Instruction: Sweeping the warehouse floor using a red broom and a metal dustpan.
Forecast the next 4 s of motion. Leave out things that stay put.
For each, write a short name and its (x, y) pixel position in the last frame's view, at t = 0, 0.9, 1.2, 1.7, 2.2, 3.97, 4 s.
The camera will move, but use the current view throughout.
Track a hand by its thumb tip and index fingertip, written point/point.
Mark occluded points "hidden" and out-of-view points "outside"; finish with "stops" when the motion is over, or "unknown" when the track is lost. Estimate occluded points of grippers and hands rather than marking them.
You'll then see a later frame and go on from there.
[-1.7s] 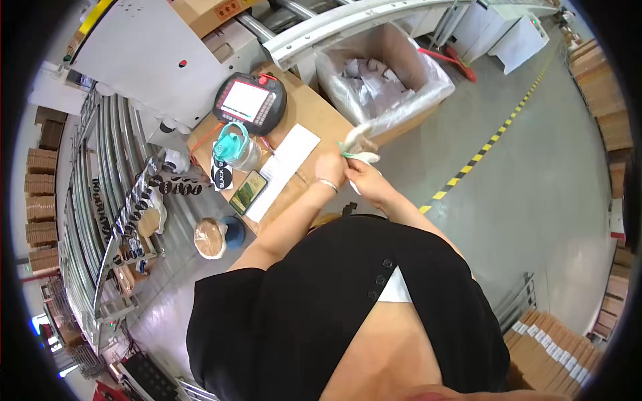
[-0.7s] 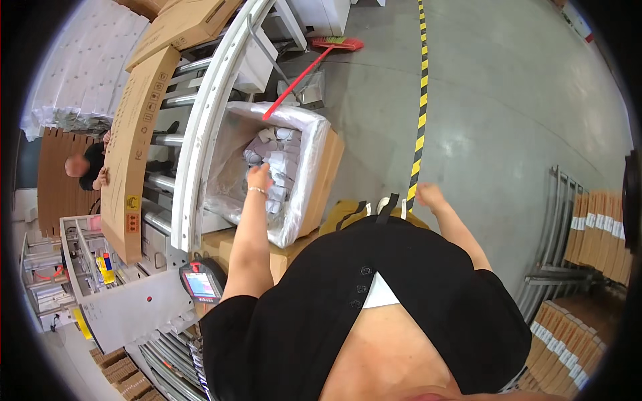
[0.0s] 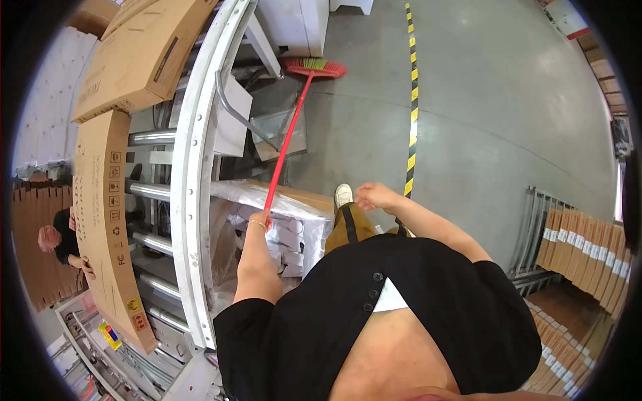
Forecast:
red broom: (298, 110) (389, 65) (395, 59) (424, 94) (353, 101) (399, 79) (397, 77)
long-handled metal dustpan: (278, 134) (279, 132) (300, 123) (361, 150) (379, 173) (392, 179) (392, 178)
left hand: (267, 207)/(268, 213) (241, 93)/(244, 100) (291, 105)/(289, 120) (338, 167)/(341, 178) (409, 189)/(412, 200) (411, 203)/(417, 212) (410, 203)/(416, 211)
right hand: (356, 191)/(357, 195) (426, 112)/(428, 120) (416, 92)/(417, 98) (509, 128)/(503, 132) (410, 104)/(404, 105) (478, 80)/(465, 74) (471, 78)/(458, 72)

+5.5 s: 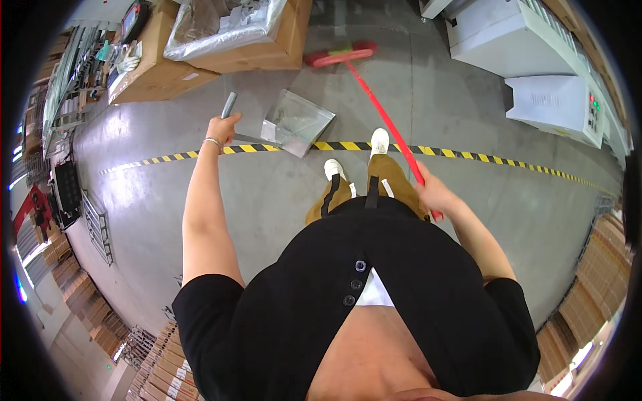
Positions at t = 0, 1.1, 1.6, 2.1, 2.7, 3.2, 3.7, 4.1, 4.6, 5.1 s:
red broom: (374, 102) (319, 183) (355, 185) (317, 143) (301, 166) (348, 227) (242, 146) (241, 129) (283, 165) (295, 166)
long-handled metal dustpan: (295, 124) (280, 156) (278, 163) (270, 169) (265, 172) (286, 169) (273, 189) (267, 183) (265, 189) (261, 192)
left hand: (239, 114)/(231, 129) (239, 153)/(231, 162) (241, 171)/(230, 179) (231, 183)/(226, 190) (226, 190)/(223, 198) (227, 194)/(222, 202) (246, 227)/(245, 238) (243, 223)/(243, 235) (231, 220)/(232, 231) (224, 211)/(226, 220)
right hand: (418, 183)/(416, 161) (421, 283)/(413, 254) (431, 289)/(429, 256) (421, 220)/(407, 182) (427, 253)/(413, 218) (403, 259)/(396, 243) (313, 177)/(300, 151) (297, 150)/(290, 133) (384, 218)/(372, 193) (386, 220)/(376, 193)

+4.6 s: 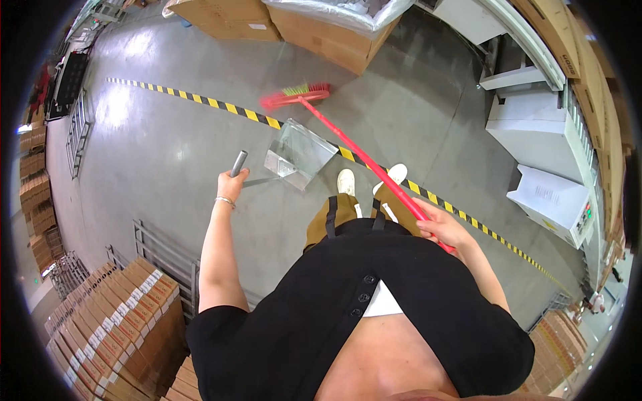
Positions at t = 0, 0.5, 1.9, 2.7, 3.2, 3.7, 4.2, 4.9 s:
red broom: (343, 137) (353, 144) (226, 110) (138, 112) (108, 120) (82, 137) (76, 154) (65, 182)
long-handled metal dustpan: (298, 155) (290, 156) (227, 173) (139, 184) (103, 170) (78, 169) (69, 185) (67, 203)
left hand: (247, 169)/(241, 182) (243, 157)/(238, 169) (197, 212)/(201, 222) (131, 230)/(135, 235) (94, 214)/(97, 216) (72, 212)/(72, 211) (63, 216)/(64, 216) (63, 227)/(63, 226)
right hand: (419, 224)/(413, 199) (421, 226)/(414, 201) (372, 137)/(344, 107) (171, 94)/(166, 92) (125, 107)/(125, 104) (90, 124)/(91, 122) (82, 141)/(83, 140) (67, 171)/(68, 171)

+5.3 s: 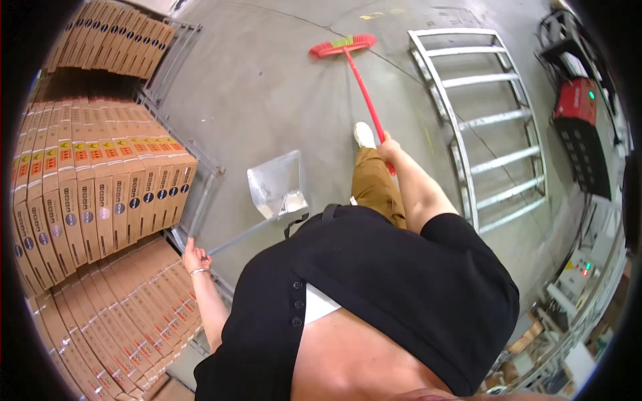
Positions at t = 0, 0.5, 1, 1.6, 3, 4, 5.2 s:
red broom: (363, 88) (316, 2) (188, 61) (232, 28) (171, 43) outside (182, 50)
long-handled metal dustpan: (278, 186) (239, 97) (217, 99) (248, 104) (217, 60) (233, 47) (213, 63)
left hand: (188, 237)/(193, 250) (185, 166)/(190, 174) (217, 141)/(223, 146) (232, 149)/(241, 150) (216, 82)/(222, 80) (210, 80)/(219, 75) (218, 77)/(223, 74)
right hand: (378, 145)/(384, 130) (371, 28)/(368, 21) (215, 42)/(216, 45) outside (191, 26)/(193, 30) outside (207, 12)/(204, 18)

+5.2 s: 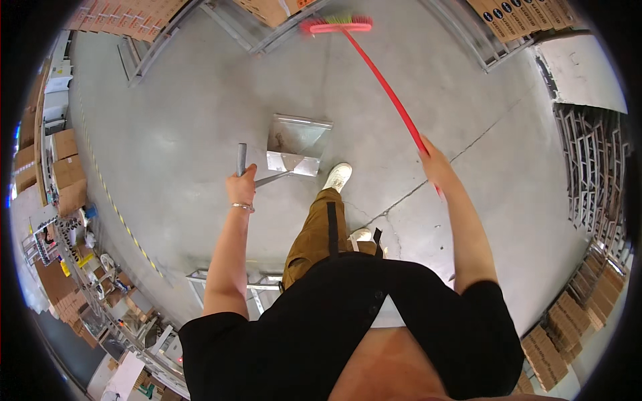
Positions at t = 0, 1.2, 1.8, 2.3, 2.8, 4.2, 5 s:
red broom: (381, 80) (466, 310) (439, 180) (438, 192) (459, 301) (450, 195) (472, 332)
long-handled metal dustpan: (297, 146) (348, 216) (355, 199) (322, 223) (364, 214) (315, 236) (383, 224)
left hand: (253, 166)/(252, 176) (270, 179)/(265, 193) (243, 209)/(242, 221) (244, 206)/(240, 220) (299, 188)/(291, 200) (251, 238)/(246, 244) (319, 200)/(310, 209)
right hand: (422, 150)/(422, 135) (460, 370)/(466, 362) (454, 236)/(454, 220) (451, 252)/(454, 236) (447, 357)/(452, 348) (471, 245)/(472, 227) (481, 379)/(486, 372)

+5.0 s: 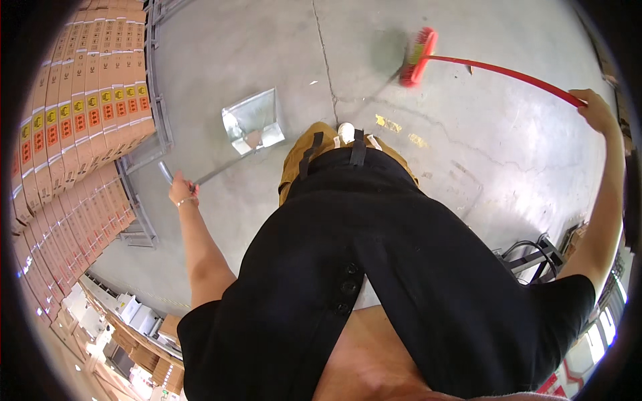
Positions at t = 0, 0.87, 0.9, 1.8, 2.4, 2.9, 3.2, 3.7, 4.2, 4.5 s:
red broom: (492, 68) (382, 77) (389, 77) outside outside outside (473, 30) outside outside outside
long-handled metal dustpan: (253, 122) (248, 111) (248, 112) (264, 49) outside outside outside outside outside outside
left hand: (179, 172)/(185, 181) (143, 166)/(149, 178) (144, 165)/(150, 177) (172, 61)/(174, 70) outside outside outside outside outside unknown
right hand: (584, 105)/(576, 90) (477, 90)/(466, 82) (482, 92)/(471, 84) (550, 51)/(548, 46) outside (518, 53)/(512, 50) (546, 95)/(545, 100) (536, 5)/(538, 10) outside outside

